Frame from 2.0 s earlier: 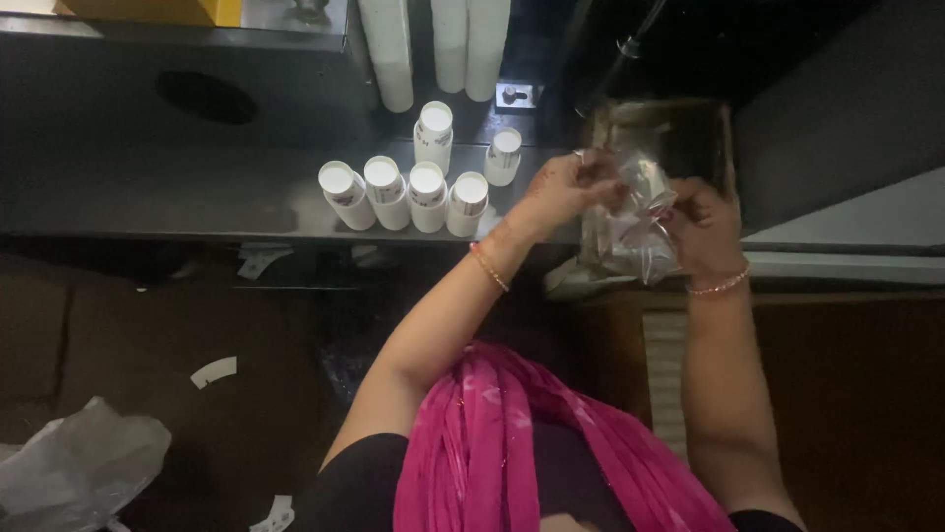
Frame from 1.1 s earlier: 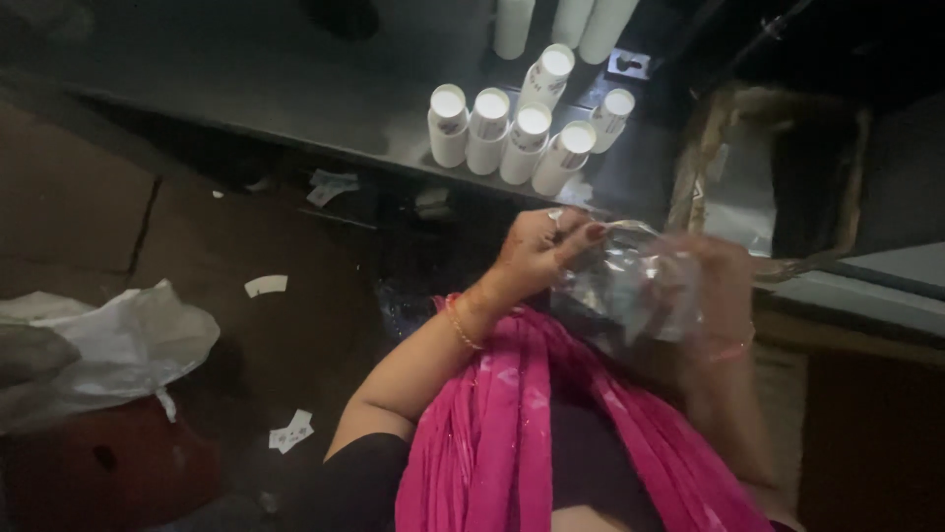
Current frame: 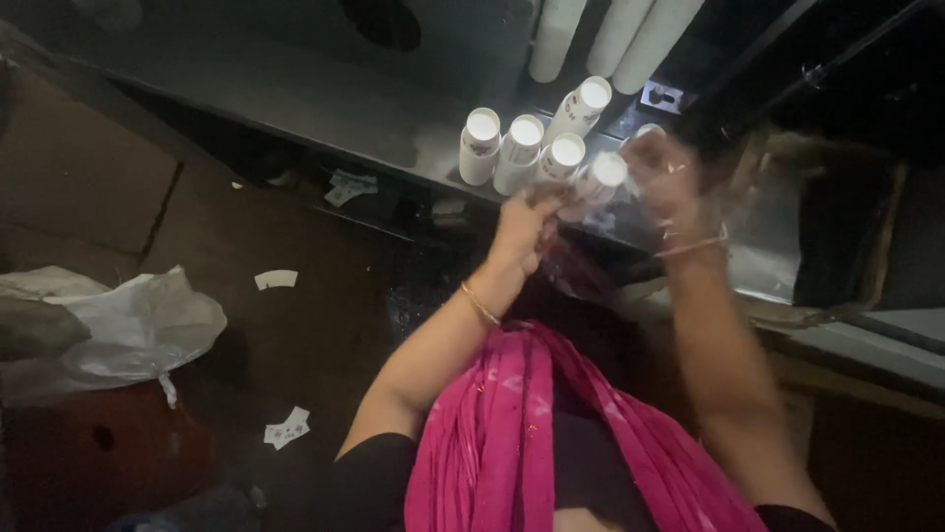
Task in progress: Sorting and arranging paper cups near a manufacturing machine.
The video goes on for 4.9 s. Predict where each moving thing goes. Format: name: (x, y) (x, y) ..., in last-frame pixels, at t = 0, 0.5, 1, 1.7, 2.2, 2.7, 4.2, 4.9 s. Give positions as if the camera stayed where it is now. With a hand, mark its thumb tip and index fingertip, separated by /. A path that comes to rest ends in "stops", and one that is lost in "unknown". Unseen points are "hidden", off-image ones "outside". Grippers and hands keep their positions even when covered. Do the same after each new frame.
clear plastic sleeve: (602, 207) (588, 303) (645, 313) hidden hidden hidden hidden hidden
clear plastic sleeve: hidden hidden hidden hidden hidden (598, 285) (572, 258) (615, 328)
stack of white paper cups: (598, 183) (588, 318) (645, 316) hidden hidden hidden hidden hidden
stack of white paper cups: (582, 108) (582, 108) (582, 108) (578, 118) (585, 183) (585, 183) (572, 262) (619, 330)
left hand: (562, 198)/(565, 189) (587, 198)/(594, 186) (626, 297)/(632, 274) (548, 226)/(552, 222) (573, 244)/(577, 232) (569, 248)/(583, 234) (543, 221)/(543, 216) (624, 304)/(624, 289)
right hand: (620, 158)/(623, 155) (596, 242)/(591, 234) (653, 331)/(661, 320) (589, 131)/(591, 107) (612, 227)/(629, 211) (633, 255)/(619, 272) (589, 202)/(591, 195) (648, 332)/(661, 324)

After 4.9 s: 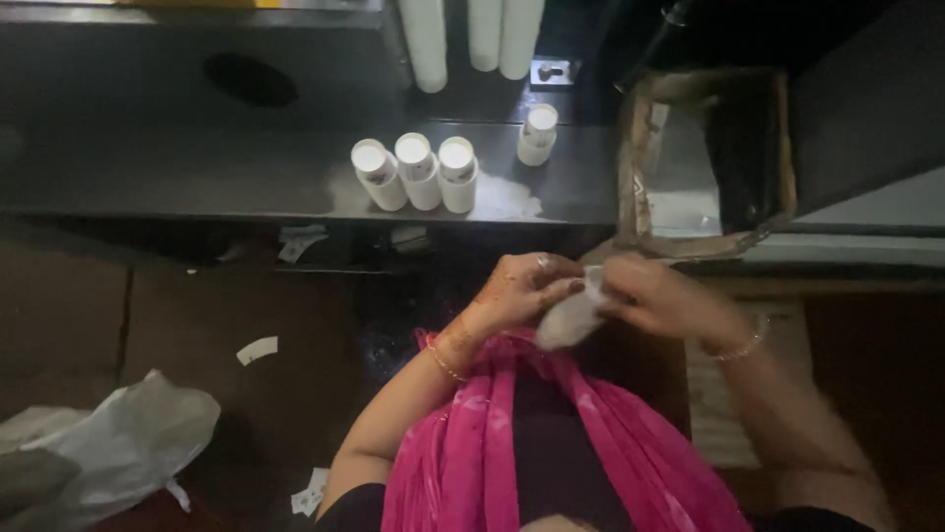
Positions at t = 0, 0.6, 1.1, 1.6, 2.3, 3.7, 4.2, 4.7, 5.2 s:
clear plastic sleeve: hidden hidden (637, 227) (566, 270) (535, 197) (655, 301) hidden hidden hidden
stack of white paper cups: (458, 174) (458, 174) (458, 174) (458, 174) (458, 174) (654, 304) hidden hidden hidden
tall stack of white paper cups: (520, 37) (520, 37) (520, 37) (520, 37) (520, 37) (520, 37) (520, 37) outside (556, 49)
left hand: (573, 288)/(571, 273) (534, 264)/(534, 261) (591, 223)/(590, 203) (533, 243)/(536, 236) (471, 213)/(473, 199) (558, 249)/(557, 240) (509, 243)/(508, 241) (499, 237)/(509, 231) (525, 175)/(512, 164)
right hand: (605, 309)/(615, 297) (675, 164)/(666, 143) (671, 231)/(663, 221) (569, 242)/(570, 242) (507, 166)/(502, 167) (654, 302)/(659, 294) (526, 154)/(550, 127) outside (555, 77)/(562, 18)

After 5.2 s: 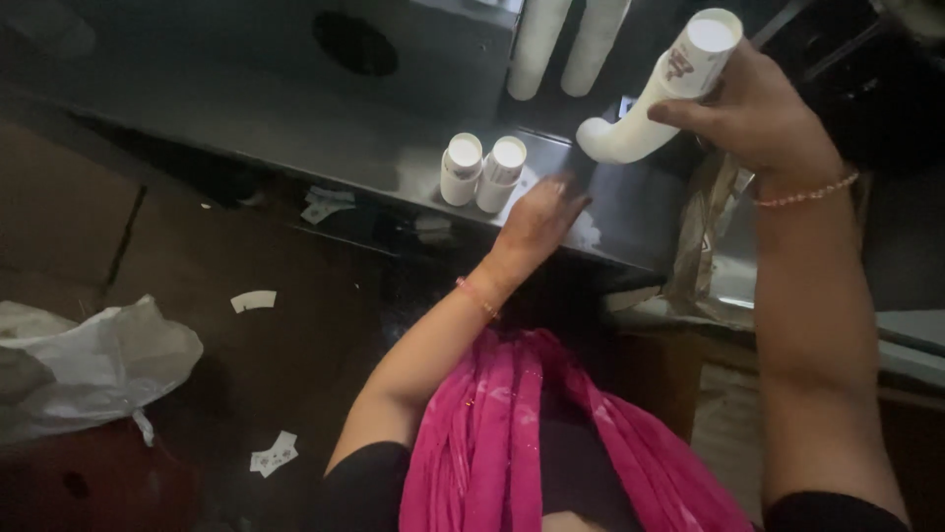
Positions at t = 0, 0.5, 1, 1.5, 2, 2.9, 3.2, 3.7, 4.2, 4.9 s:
tall stack of white paper cups: (664, 96) (670, 141) (668, 155) (717, 162) (721, 176) (575, 183) (576, 187) (614, 175) (566, 229) (545, 205)
left hand: (584, 204)/(573, 189) (632, 192)/(614, 152) (630, 211)/(613, 167) (607, 228)/(588, 186) (589, 241)/(574, 202) (509, 249)/(517, 228) (515, 245)/(531, 220) (537, 237)/(545, 224) (508, 252)/(518, 226) (515, 246)/(526, 216)
right hand: (652, 121)/(673, 67) (653, 178)/(665, 128) (628, 203)/(651, 144) (655, 189)/(701, 145) (683, 188)/(736, 134) (562, 213)/(575, 171) (564, 218)/(581, 176) (575, 215)/(585, 171) (547, 258)/(553, 223) (555, 224)/(568, 174)

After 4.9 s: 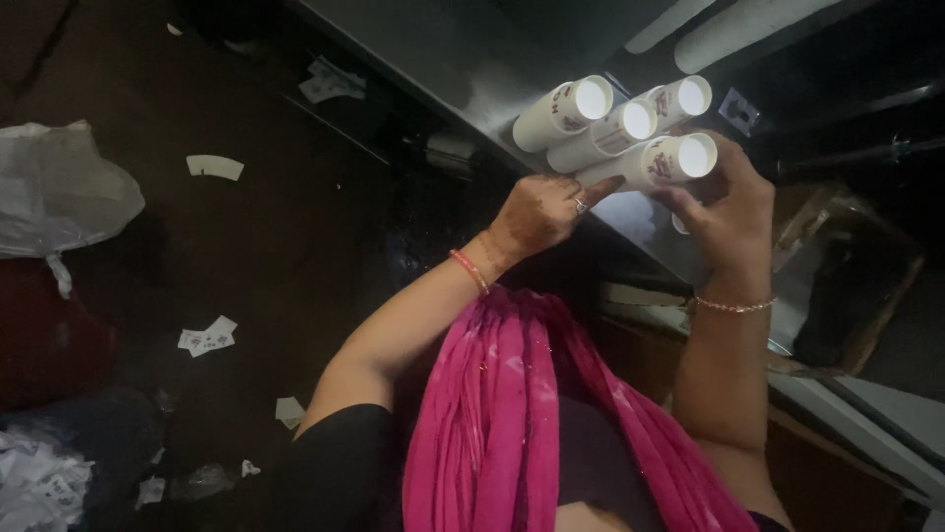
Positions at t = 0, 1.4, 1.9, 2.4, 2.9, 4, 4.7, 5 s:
tall stack of white paper cups: (650, 166) (660, 130) stops
tall stack of white paper cups: (741, 30) outside (812, 98) (778, 202) (810, 235) (744, 200) (770, 229) (756, 232)
left hand: (585, 198)/(619, 170) (596, 203)/(608, 194) (595, 197)/(606, 188) (697, 242)/(709, 187) (693, 240)/(702, 192) (656, 237)/(663, 186) stops
right hand: (648, 189)/(684, 139) outside (755, 126)/(822, 61) (708, 238)/(740, 198) (740, 234)/(797, 201) (678, 235)/(703, 202) (693, 233)/(745, 198) (685, 233)/(736, 200)

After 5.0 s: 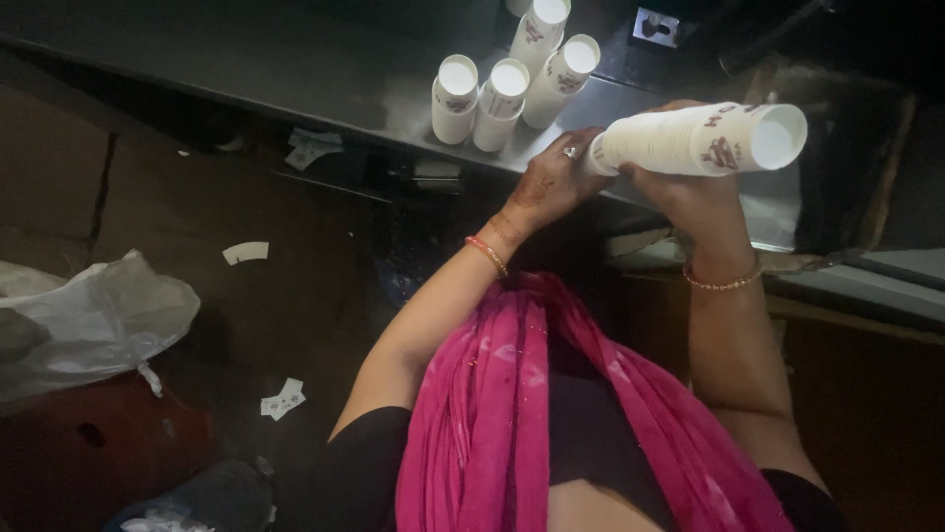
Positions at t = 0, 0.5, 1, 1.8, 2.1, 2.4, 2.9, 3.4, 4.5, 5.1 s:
tall stack of white paper cups: (694, 142) (697, 136) (774, 118) (632, 114) (627, 117) (634, 104) (755, 70) (637, 125) (558, 89) (558, 121)
stack of white paper cups: hidden hidden (581, 141) (570, 140) (567, 141) (573, 136) hidden hidden hidden (583, 60)
left hand: (609, 181)/(603, 130) (611, 177)/(603, 128) (584, 170)/(572, 118) (568, 170)/(559, 120) (556, 169)/(548, 131) (572, 175)/(554, 120) (596, 144)/(591, 104) (584, 172)/(560, 138) (540, 138)/(544, 148) (538, 156)/(525, 164)
right hand: (621, 169)/(654, 119) (618, 165)/(651, 118) (669, 136)/(714, 103) (591, 162)/(603, 122) (593, 170)/(595, 123) (662, 162)/(678, 113) (661, 112)/(713, 43) (597, 164)/(612, 105) (551, 134)/(560, 90) (621, 134)/(648, 72)

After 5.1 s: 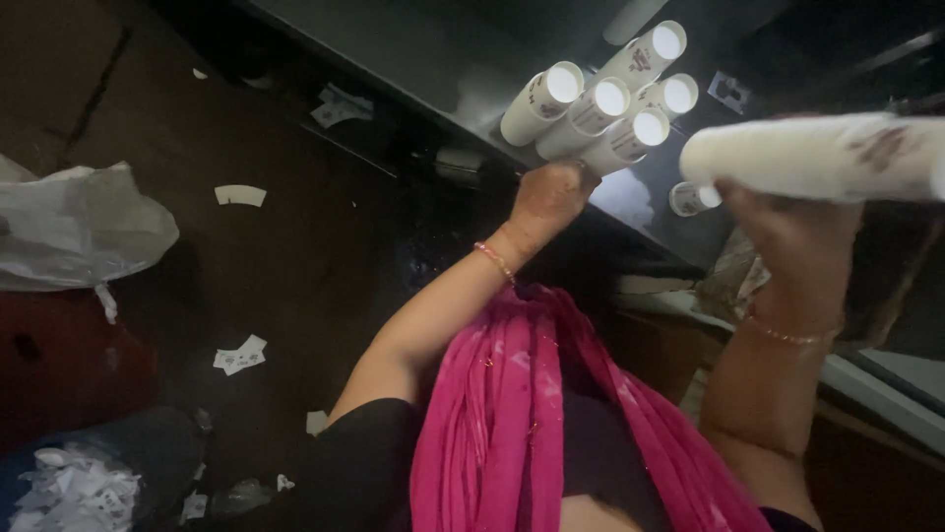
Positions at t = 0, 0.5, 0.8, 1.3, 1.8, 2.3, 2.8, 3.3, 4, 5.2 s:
tall stack of white paper cups: (809, 160) (654, 172) (665, 163) (665, 163) (665, 163) (665, 163) (656, 158) (640, 157) (638, 157) (685, 213)
stack of white paper cups: (540, 103) (540, 103) (537, 104) (557, 112) (565, 112) (560, 106) stops
stack of white paper cups: (585, 118) (585, 118) (585, 118) (593, 139) (595, 145) (599, 133) stops
short stack of white paper cups: hidden hidden hidden hidden hidden hidden hidden hidden (738, 130) (734, 149)
left hand: (600, 179)/(582, 183) (545, 182)/(543, 186) (522, 130)/(508, 106) (536, 145)/(543, 100) (525, 141)/(530, 119) (542, 174)/(535, 161) (569, 185)/(568, 182) (613, 183)/(606, 185) (610, 180)/(604, 205) (632, 235)/(620, 199)
right hand: (721, 181)/(769, 132) (604, 208)/(621, 173) (711, 190)/(718, 170) (619, 145)/(634, 130) (609, 152)/(635, 138) (645, 149)/(665, 131) (651, 173)/(680, 148) (645, 177)/(676, 149) (713, 141)/(761, 122) (621, 258)/(638, 201)

